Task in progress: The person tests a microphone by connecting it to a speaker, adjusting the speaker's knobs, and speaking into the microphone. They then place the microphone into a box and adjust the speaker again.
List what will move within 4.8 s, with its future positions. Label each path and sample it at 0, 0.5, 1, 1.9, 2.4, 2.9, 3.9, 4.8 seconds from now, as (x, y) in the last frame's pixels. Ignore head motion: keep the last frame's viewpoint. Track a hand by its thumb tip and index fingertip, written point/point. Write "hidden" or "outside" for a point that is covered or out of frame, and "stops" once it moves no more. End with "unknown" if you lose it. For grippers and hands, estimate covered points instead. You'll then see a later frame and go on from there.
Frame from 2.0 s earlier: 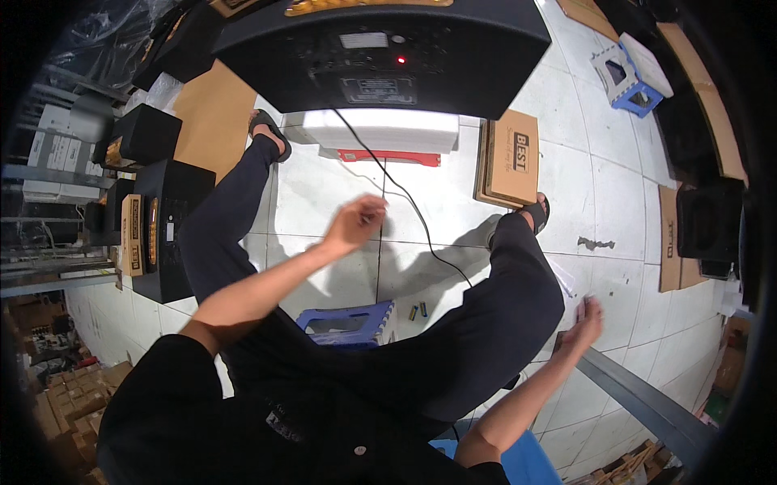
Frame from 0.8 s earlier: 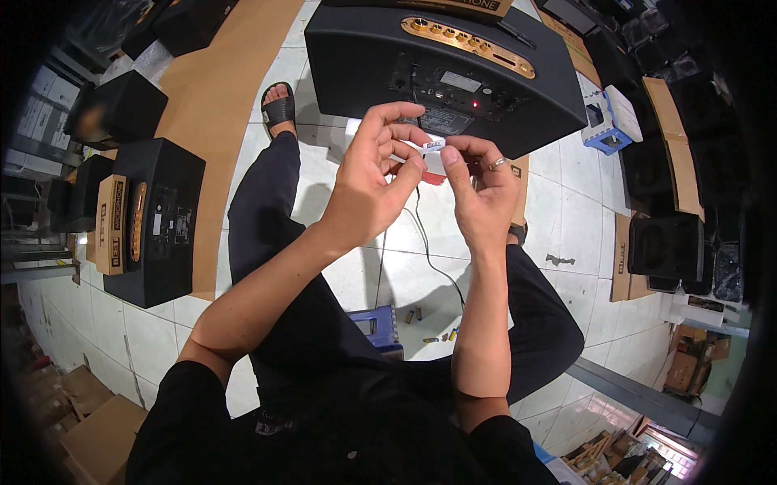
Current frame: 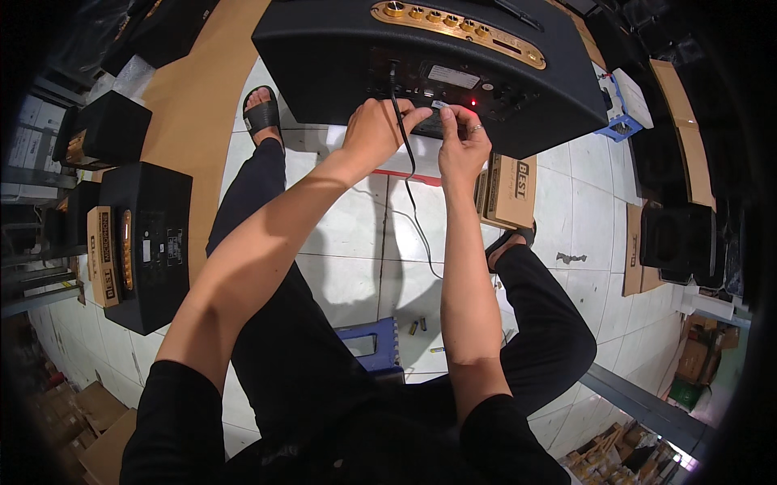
black power cable: (412, 200) (412, 200) (412, 200) (412, 200) (412, 200) (412, 200) (430, 245) hidden
left hand: (427, 111)/(410, 122) (434, 105)/(417, 115) (438, 108)/(416, 117) (456, 107)/(423, 116) (450, 104)/(423, 116) (412, 109)/(390, 122) (296, 167)/(293, 154) outside
right hand: (445, 109)/(446, 110) (444, 109)/(445, 109) (460, 117)/(461, 121) (462, 129)/(456, 127) (472, 130)/(465, 130) (427, 99)/(419, 106) (401, 280)/(413, 280) (525, 25)/(531, 8)

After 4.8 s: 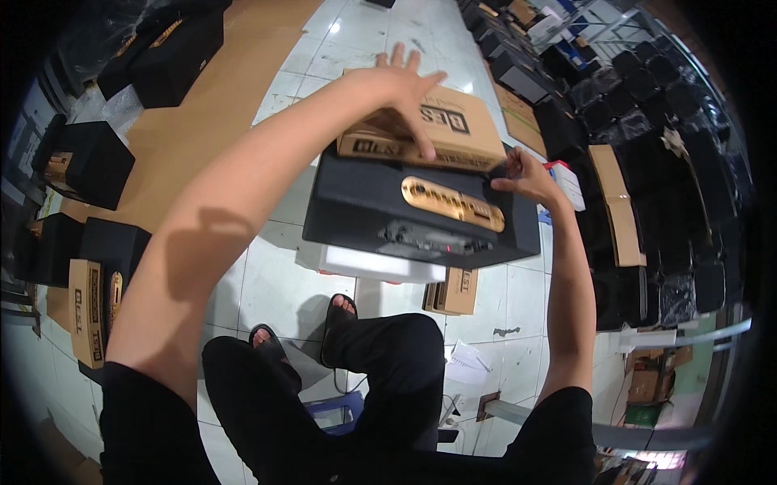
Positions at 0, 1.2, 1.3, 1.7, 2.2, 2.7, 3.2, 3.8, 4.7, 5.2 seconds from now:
black speaker with gold panel: (422, 206) (297, 116) (254, 117) (180, 133) (167, 153) (181, 152) stops
brown BEST microphone box: (421, 125) outside outside (88, 353) (107, 254) (128, 170) (134, 152) stops
right hand: (496, 190)/(503, 172) (283, 81)/(315, 79) (249, 85)/(280, 80) (169, 129)/(189, 117) (152, 156)/(168, 145) (221, 95)/(220, 95) (443, 146)/(438, 153) (427, 69)/(428, 83) (542, 108)/(540, 111) (537, 74)/(536, 78)

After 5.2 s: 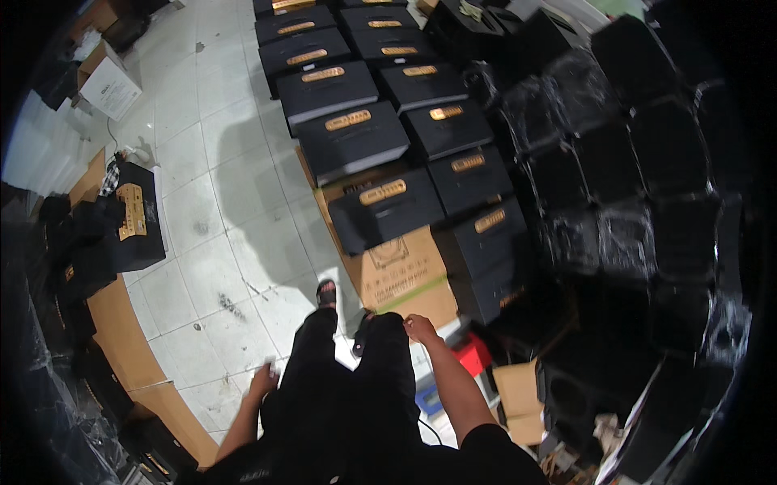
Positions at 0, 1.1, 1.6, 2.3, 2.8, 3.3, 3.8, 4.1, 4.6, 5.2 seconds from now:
black speaker with gold panel: (386, 209) (370, 243) (324, 323) outside outside outside outside stops
left hand: (278, 377)/(269, 363) (444, 431)/(446, 431) (428, 435)/(429, 430) outside outside outside outside outside outside outside
right hand: (402, 326)/(404, 323) (380, 240)/(390, 231) (342, 333)/(344, 307) outside outside outside outside outside outside outside

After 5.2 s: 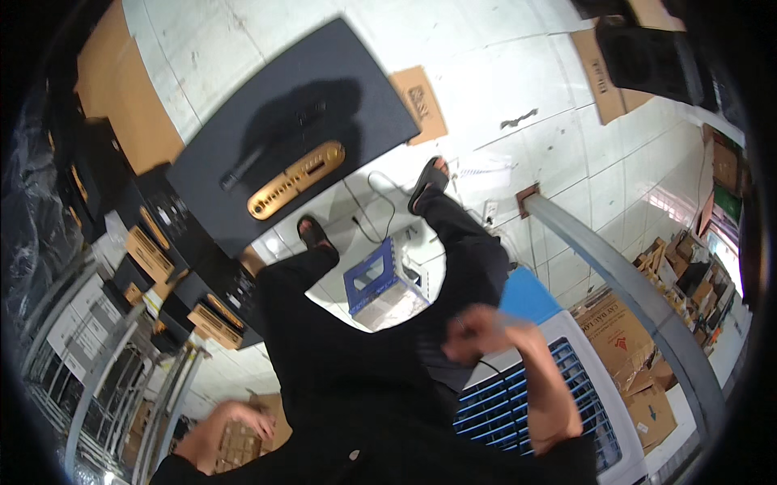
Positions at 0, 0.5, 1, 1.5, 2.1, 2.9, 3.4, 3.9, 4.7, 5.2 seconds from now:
brown BEST microphone box: (420, 104) (420, 104) (420, 104) (420, 104) (420, 104) (420, 104) (420, 104) (428, 116) (372, 223) (368, 212)
black power cable: (379, 184) (383, 176) (387, 194) (394, 205) (380, 196) (358, 232) (369, 219) stops
left hand: (239, 368)/(235, 373) (344, 268)/(334, 263) (253, 236)/(246, 224) (269, 217)/(253, 203) (273, 210)/(247, 199) (273, 203)/(244, 195) (267, 208)/(243, 197) (264, 218)/(245, 208) (269, 214)/(244, 201) (259, 209)/(235, 192)
right hand: (441, 353)/(449, 354) (361, 220)/(365, 211) (353, 171)/(361, 164) (355, 194)/(360, 186) (350, 166)/(352, 148) (296, 204)/(304, 197) (378, 197)/(388, 183) (415, 120)/(448, 90) (361, 219)/(381, 219) (422, 339)/(418, 334)

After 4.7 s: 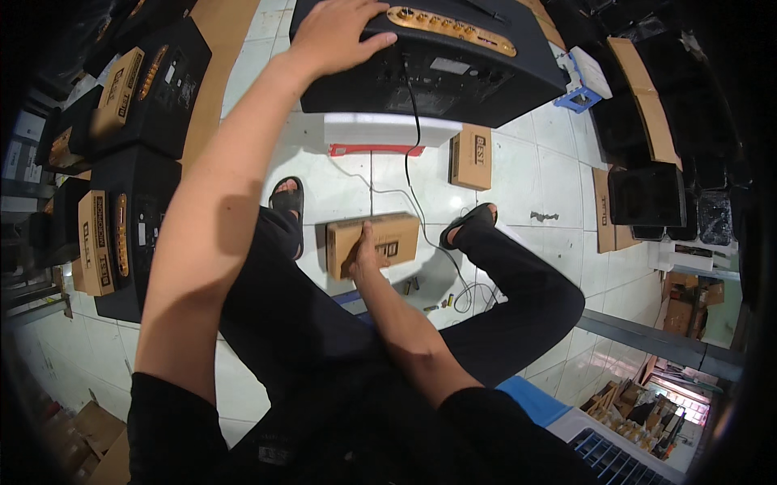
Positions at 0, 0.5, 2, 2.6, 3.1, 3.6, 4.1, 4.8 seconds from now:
brown BEST microphone box: (373, 244) (376, 227) stops
smartphone with white power bank: hidden (539, 327) (609, 85) (466, 16) (465, 17) (453, 31) (464, 44) (467, 63)
left hand: (391, 35)/(383, 4) (372, 32)/(371, 0) (510, 50)/(503, 64) (403, 42)/(415, 35) (404, 37)/(409, 19) (379, 47)/(394, 39) (410, 53)/(422, 54) (425, 65)/(428, 64)
right hand: (370, 224)/(380, 250) (483, 373)/(471, 368) (526, 119)/(622, 81) (424, 90)/(492, 36) (448, 105)/(468, 47) (432, 109)/(451, 58) (460, 97)/(476, 50) (466, 92)/(483, 70)

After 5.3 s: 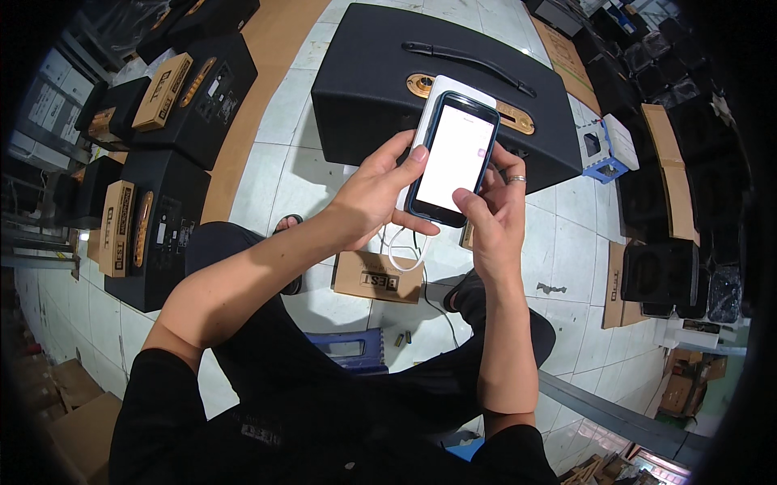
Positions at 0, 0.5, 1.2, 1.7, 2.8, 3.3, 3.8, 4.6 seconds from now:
smartphone with white power bank: (454, 155) (454, 154) (443, 165) (447, 168) stops
left hand: (424, 145)/(435, 141) (424, 144)/(435, 140) (407, 134)/(442, 156) (411, 138)/(460, 160) (424, 145)/(473, 174) (423, 141)/(472, 171) (411, 139)/(451, 165) (412, 137)/(451, 165)
right hand: (459, 192)/(484, 147) (462, 191)/(485, 146) (476, 176)/(482, 139) (482, 179)/(491, 137) (493, 185)/(504, 139) (492, 185)/(504, 140) (475, 190)/(494, 140) (474, 190)/(493, 140)

